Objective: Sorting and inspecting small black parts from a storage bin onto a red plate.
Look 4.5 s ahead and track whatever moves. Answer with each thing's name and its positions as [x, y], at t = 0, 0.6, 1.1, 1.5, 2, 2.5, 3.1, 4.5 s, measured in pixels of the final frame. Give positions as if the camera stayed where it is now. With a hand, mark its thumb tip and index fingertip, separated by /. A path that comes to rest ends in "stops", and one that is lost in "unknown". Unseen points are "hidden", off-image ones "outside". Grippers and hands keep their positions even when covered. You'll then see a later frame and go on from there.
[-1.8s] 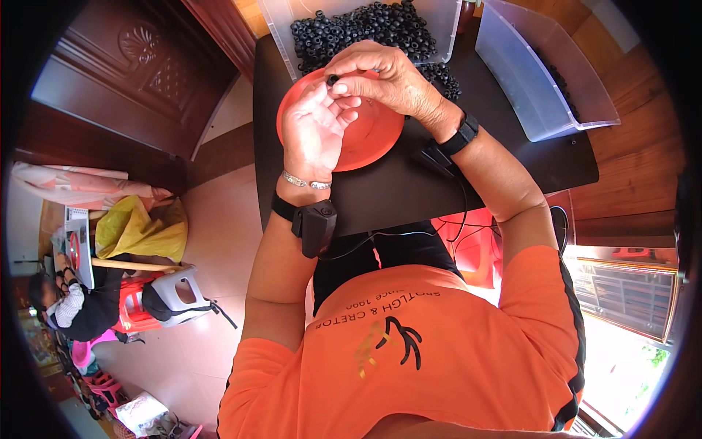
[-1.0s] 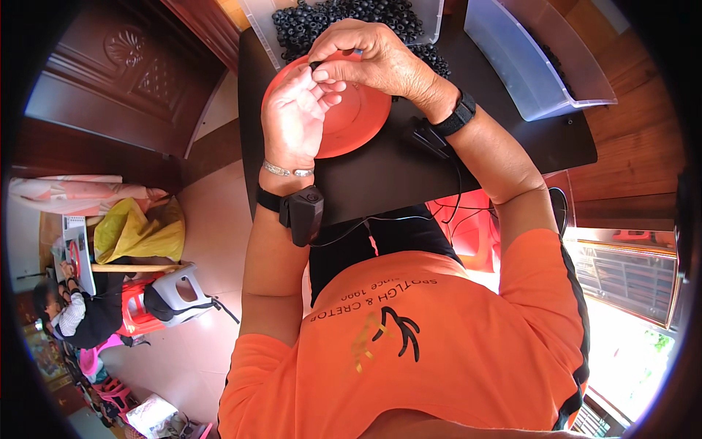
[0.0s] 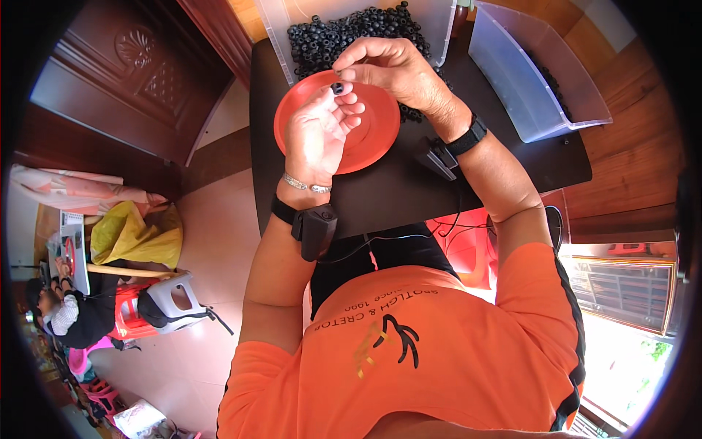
small black plastic cap: [337, 88] [330, 86] [320, 85] [301, 85] [309, 84] [309, 86] [312, 86] [337, 88]
left hand: [325, 88]/[343, 87] [317, 87]/[338, 87] [309, 85]/[327, 85] [290, 85]/[308, 85] [298, 85]/[316, 84] [299, 85]/[318, 85] [301, 86]/[320, 86] [323, 86]/[342, 89]
right hand: [347, 73]/[338, 69] [342, 87]/[334, 80] [348, 74]/[337, 68] [374, 72]/[368, 66] [421, 95]/[413, 87] [435, 90]/[427, 85] [433, 91]/[430, 85] [350, 79]/[340, 72]

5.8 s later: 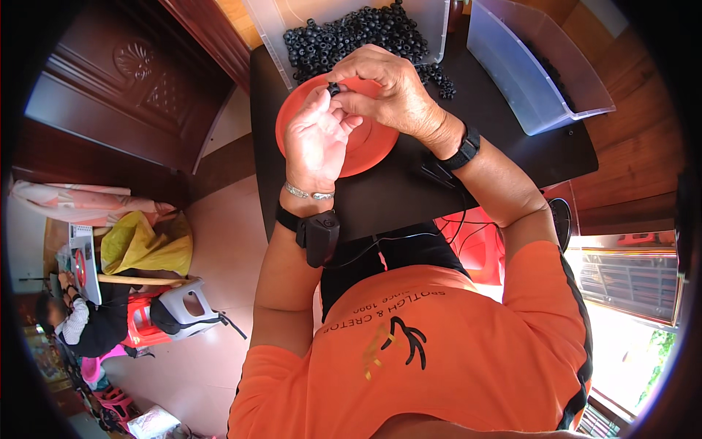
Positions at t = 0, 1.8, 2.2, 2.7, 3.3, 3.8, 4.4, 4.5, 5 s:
left hand: [318, 92]/[334, 85] [318, 91]/[337, 86] [319, 92]/[338, 84] [307, 91]/[328, 89] [302, 94]/[322, 93] [315, 94]/[334, 93] [326, 93]/[340, 86] [321, 92]/[334, 87] [319, 93]/[337, 87]
right hand: [339, 101]/[336, 78] [342, 100]/[337, 83] [342, 102]/[335, 87] outside [389, 86]/[381, 80] [378, 75]/[368, 67] [346, 101]/[331, 84] [343, 103]/[331, 84] [339, 105]/[334, 89]

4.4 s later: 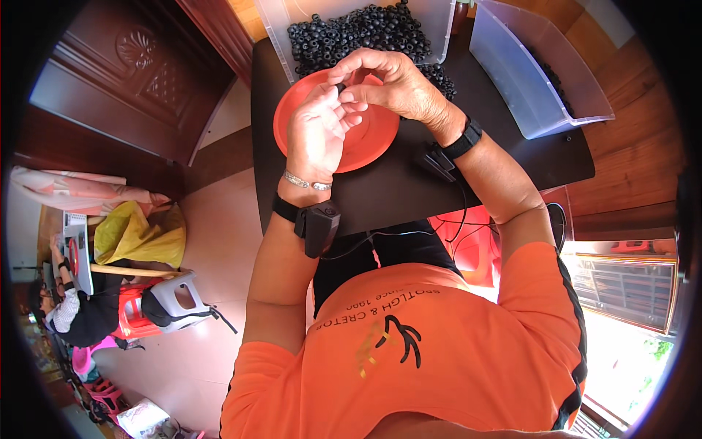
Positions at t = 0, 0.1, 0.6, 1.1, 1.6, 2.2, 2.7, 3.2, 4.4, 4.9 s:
small black plastic cap: [340, 88] [335, 87] [334, 89] [333, 87] [337, 90] [285, 81] [290, 83] [326, 82] [326, 86] [311, 83]
left hand: [328, 87]/[342, 81] [322, 86]/[336, 82] [320, 87]/[339, 81] [321, 88]/[341, 83] [322, 85]/[344, 85] [277, 82]/[292, 81] [279, 82]/[293, 82] [313, 82]/[326, 81] [315, 83]/[334, 77] [301, 84]/[317, 84]
right hand: [347, 96]/[333, 79] [344, 97]/[333, 79] [340, 100]/[335, 84] [341, 98]/[338, 80] [346, 94]/[333, 85] [344, 85]/[334, 80] [333, 104]/[328, 98] [343, 62]/[334, 62] [338, 91]/[331, 80] [407, 48]/[405, 42]

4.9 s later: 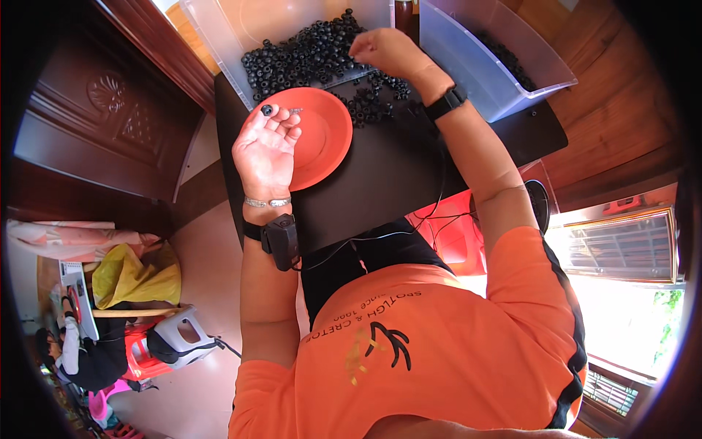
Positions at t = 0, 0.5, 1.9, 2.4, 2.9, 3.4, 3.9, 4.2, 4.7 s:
small black plastic cap: [267, 110] [275, 111] [302, 111] [304, 113] [300, 111] [298, 109] [296, 112] [297, 112] hidden
left hand: [258, 113]/[272, 110] [263, 114]/[279, 113] [289, 113]/[307, 112] [292, 114]/[310, 110] [287, 112]/[306, 109] [289, 113]/[296, 108] [286, 113]/[293, 113] [286, 111]/[297, 108] [273, 112]/[291, 110]
right hand: [356, 57]/[353, 52] [360, 80]/[357, 78] [314, 100]/[303, 90] [311, 105]/[301, 101] [308, 105]/[300, 98] [306, 117]/[300, 100] [306, 119]/[298, 103] [305, 114]/[296, 102] [446, 2]/outside

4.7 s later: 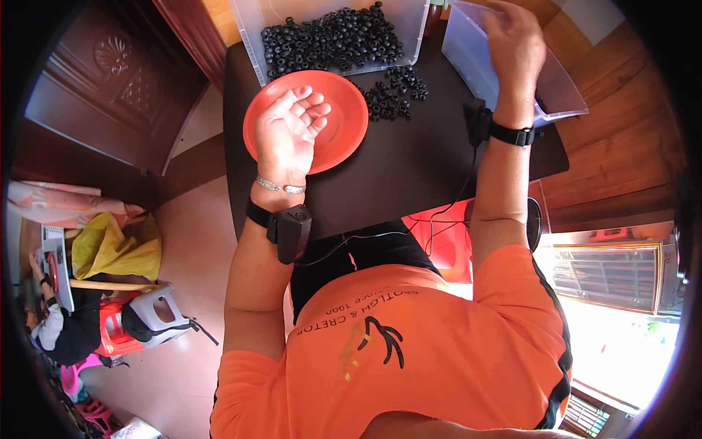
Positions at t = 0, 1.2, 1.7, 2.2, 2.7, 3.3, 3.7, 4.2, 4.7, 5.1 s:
small black plastic cap: hidden [323, 95] [321, 93] [319, 99] [314, 102] [238, 93] [261, 88] [290, 88] stops
small black plastic ring: hidden [359, 87] [362, 87] hidden hidden hidden hidden [328, 101] stops
left hand: [289, 91]/[307, 92] [305, 95]/[324, 99] [307, 92]/[325, 90] [309, 95]/[324, 96] [303, 96]/[320, 100] [231, 94]/[249, 87] [251, 91]/[271, 85] [275, 87]/[298, 88] [284, 90]/[304, 90] [282, 91]/[297, 86]
right hand: [483, 14]/[489, 8] [333, 97]/[325, 87] [328, 103]/[323, 85] [328, 102]/[328, 94] [330, 89]/[334, 85] [326, 97]/[320, 93] [316, 100]/[312, 98] [302, 66]/[296, 68] [302, 84]/[294, 83] [301, 98]/[291, 84]

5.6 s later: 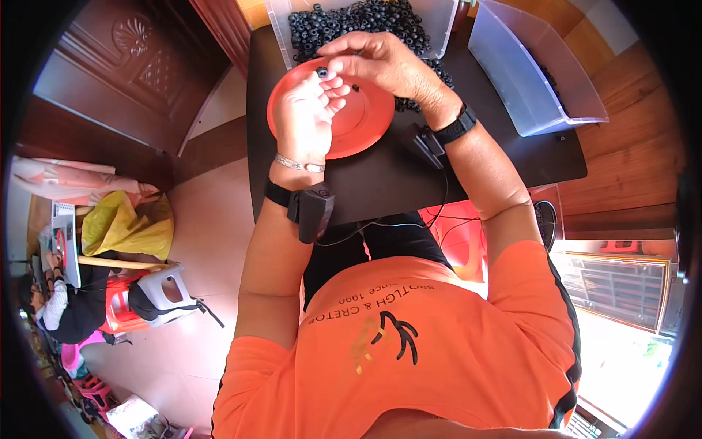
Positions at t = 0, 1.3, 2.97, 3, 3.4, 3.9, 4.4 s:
small black plastic ring: [355, 88] [333, 63] [322, 68] [322, 68] [325, 67] [323, 72] [319, 72]
right hand: [335, 67]/[327, 61] [340, 54]/[330, 50] [328, 82]/[321, 61] stops

